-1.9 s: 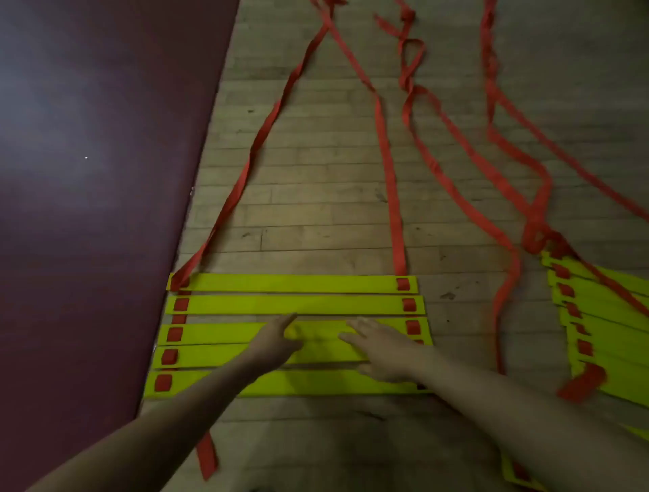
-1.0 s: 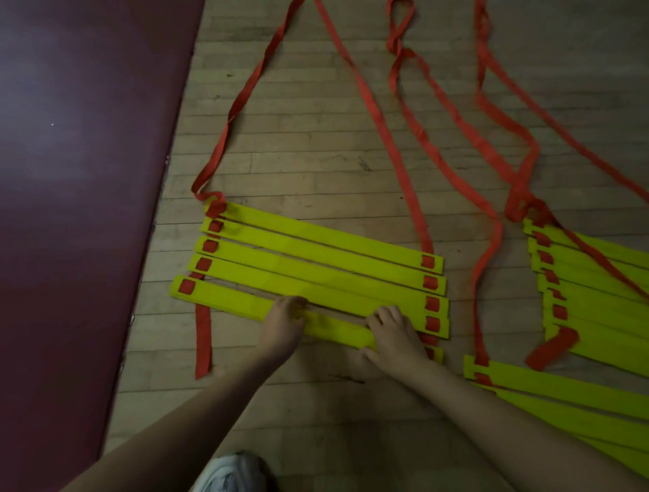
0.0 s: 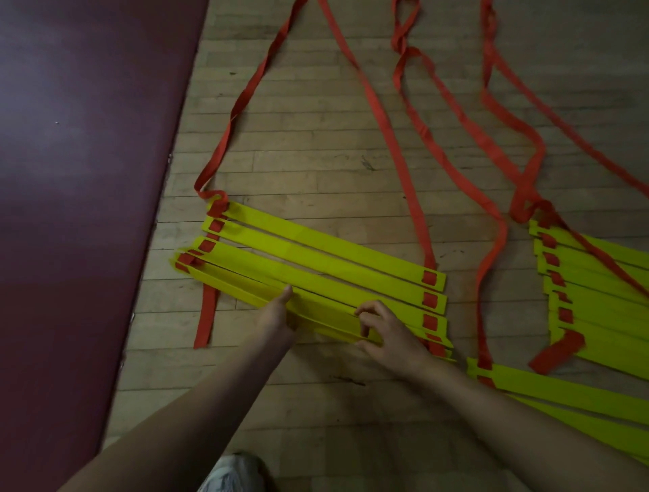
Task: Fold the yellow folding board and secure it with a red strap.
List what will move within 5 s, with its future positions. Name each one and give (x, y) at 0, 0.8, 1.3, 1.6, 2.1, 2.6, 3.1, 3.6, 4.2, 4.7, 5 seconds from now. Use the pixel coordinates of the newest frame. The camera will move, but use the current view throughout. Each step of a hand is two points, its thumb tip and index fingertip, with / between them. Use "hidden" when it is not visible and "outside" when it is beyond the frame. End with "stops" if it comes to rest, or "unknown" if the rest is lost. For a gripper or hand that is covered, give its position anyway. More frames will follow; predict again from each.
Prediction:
yellow slatted folding ladder with red straps: (316, 284) (315, 289) (316, 297) (314, 304) (316, 308) (313, 305) (311, 312) (312, 312) (304, 290) (294, 268) (301, 269)
left hand: (295, 288)/(289, 294) (294, 282)/(293, 286) (291, 286)/(294, 290) (297, 271)/(309, 274) (301, 290)/(300, 288) (306, 277)/(316, 277) (301, 290)/(302, 294) (298, 280)/(312, 289) (297, 254)/(304, 259) (292, 251)/(294, 238) (295, 249)/(295, 239)
right hand: (354, 345)/(362, 339) (342, 313)/(343, 316) (348, 317)/(349, 304) (333, 317)/(339, 328) (358, 309)/(361, 300) (347, 298)/(354, 304) (343, 298)/(343, 317) (325, 325)/(341, 317) (337, 289)/(333, 297) (386, 292)/(410, 301) (400, 289)/(401, 293)

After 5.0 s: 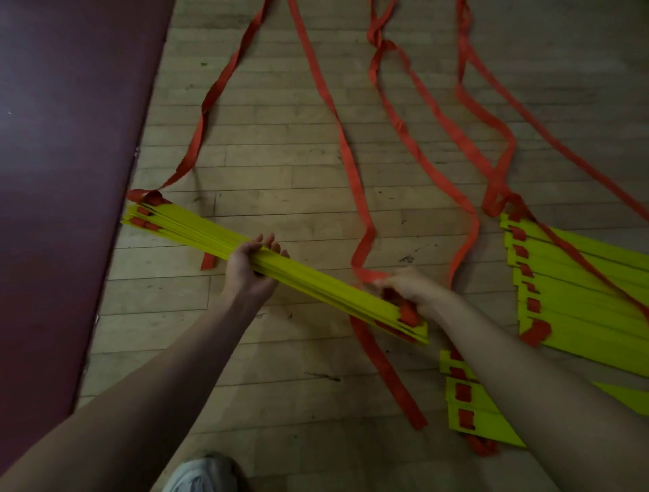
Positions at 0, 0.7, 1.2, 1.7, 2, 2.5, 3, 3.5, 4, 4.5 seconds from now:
yellow slatted folding ladder with red straps: (274, 266) (303, 296) (313, 294) (318, 302) (322, 292) (318, 241) (241, 233) (53, 369) outside outside
left hand: (268, 245)/(267, 235) (302, 247)/(318, 268) (317, 267)/(329, 269) (330, 293)/(336, 283) (331, 244)/(338, 246) (345, 164)/(354, 174) (417, 93)/(384, 165) unknown
right hand: (374, 284)/(376, 288) (317, 237)/(309, 239) (295, 227)/(295, 219) (293, 223)/(295, 214) (297, 202)/(299, 184) (337, 128)/(380, 101) (475, 81)/(481, 34) outside unknown

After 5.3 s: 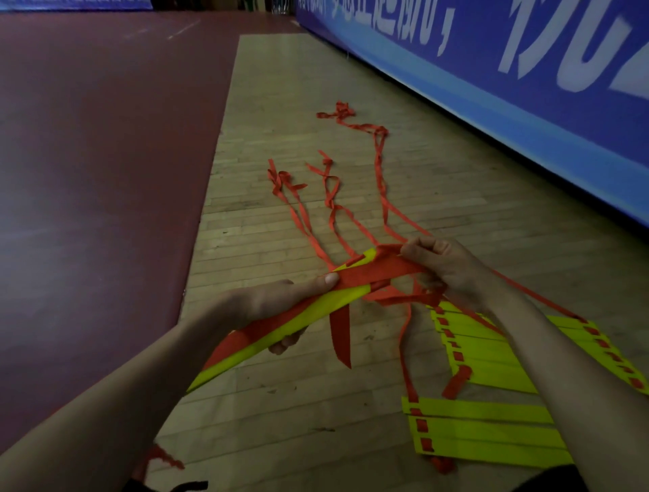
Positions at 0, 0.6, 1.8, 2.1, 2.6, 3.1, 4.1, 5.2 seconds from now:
yellow slatted folding ladder with red straps: (248, 338) (261, 336) (208, 336) (207, 343) (210, 344) (246, 349) (266, 341) (272, 335)
left hand: (339, 280)/(310, 329) (342, 263)/(322, 306) (348, 283)/(305, 314) (349, 280)/(310, 312) (349, 285)/(310, 318) (350, 279)/(319, 317) (371, 277)/(336, 313) (354, 261)/(342, 285)
right hand: (400, 249)/(401, 257) (393, 236)/(382, 252) (399, 250)/(388, 258) (385, 296)/(378, 296) (388, 282)/(389, 282) (382, 266)/(384, 272) (386, 267)/(379, 271) (379, 263)/(364, 271)

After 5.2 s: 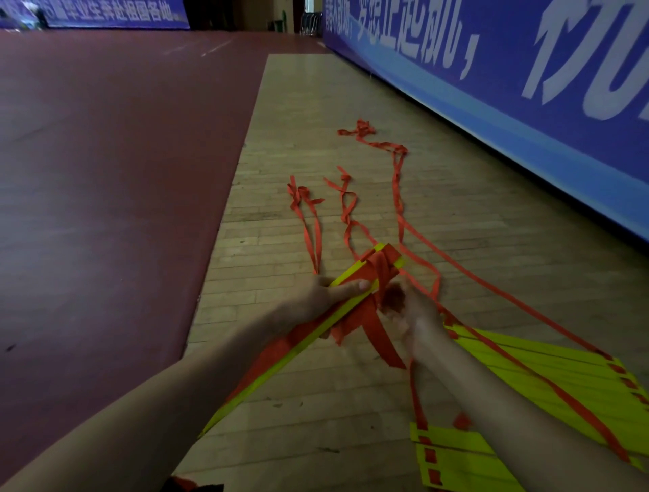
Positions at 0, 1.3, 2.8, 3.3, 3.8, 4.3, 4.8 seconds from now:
yellow slatted folding ladder with red straps: (284, 348) (299, 349) (305, 351) (290, 346) (314, 361) (322, 350) (317, 348)
left hand: (370, 280)/(357, 304) (368, 273)/(357, 318) (360, 317)/(382, 294) (355, 313)/(363, 287) (356, 328)/(376, 326) (392, 295)/(395, 260) (393, 292)/(392, 273)
right hand: (394, 282)/(379, 290) (403, 284)/(395, 269) (394, 288)/(402, 260) (396, 282)/(399, 288) (409, 286)/(405, 276) (417, 244)/(424, 251) (409, 271)/(412, 277)

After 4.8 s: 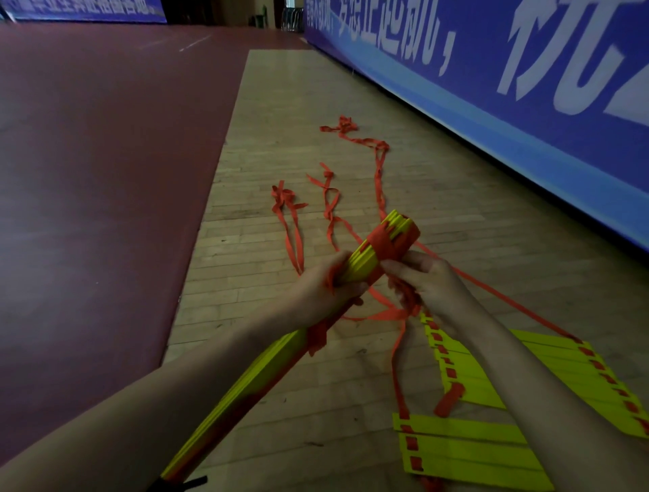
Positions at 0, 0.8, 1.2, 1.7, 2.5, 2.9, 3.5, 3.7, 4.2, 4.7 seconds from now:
yellow slatted folding ladder with red straps: (292, 343) (309, 346) (322, 339) (333, 301) (316, 310) (301, 312) (303, 309) (282, 321) (279, 328) (293, 331)
left hand: (366, 285)/(365, 266) (362, 298)/(371, 289) (365, 318)/(376, 289) (346, 281)/(345, 269) (364, 272)/(361, 253) (361, 268)/(367, 247) (353, 261)/(354, 242) (342, 259)/(340, 254) (345, 258)/(342, 258) (359, 274)/(360, 288)
right hand: (382, 264)/(384, 270) (374, 280)/(381, 277) (389, 268)/(405, 280) (403, 251)/(414, 270) (391, 264)/(395, 280) (371, 267)/(364, 275) (368, 260)/(364, 291) (367, 260)/(365, 287) (370, 273)/(374, 281) (373, 286)/(377, 266)

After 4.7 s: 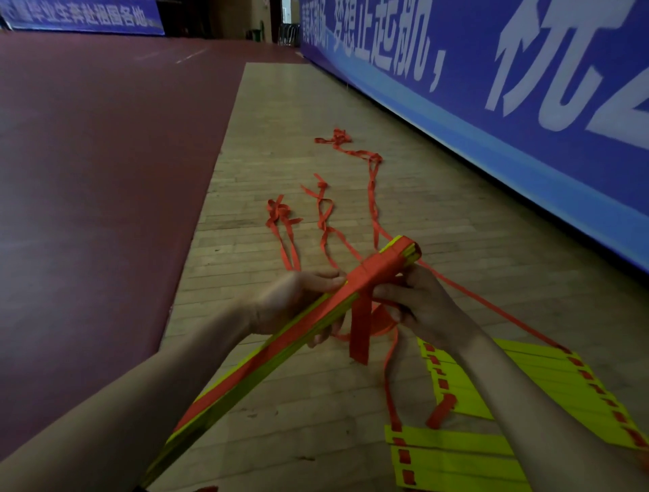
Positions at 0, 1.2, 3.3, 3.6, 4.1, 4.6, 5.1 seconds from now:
yellow slatted folding ladder with red straps: (284, 342) (325, 319) (314, 325) (329, 307) (316, 313) (316, 311) (299, 314)
left hand: (349, 285)/(350, 299) (377, 305)/(382, 289) (381, 331)/(376, 264) (370, 295)/(392, 245) (376, 293)/(369, 270) (364, 284)/(371, 267) (356, 285)/(358, 272)
right hand: (362, 297)/(367, 278) (417, 258)/(423, 268) (401, 266)/(405, 268) (410, 263)/(412, 266) (392, 273)/(401, 264) (416, 242)/(411, 256) (388, 287)/(385, 280)

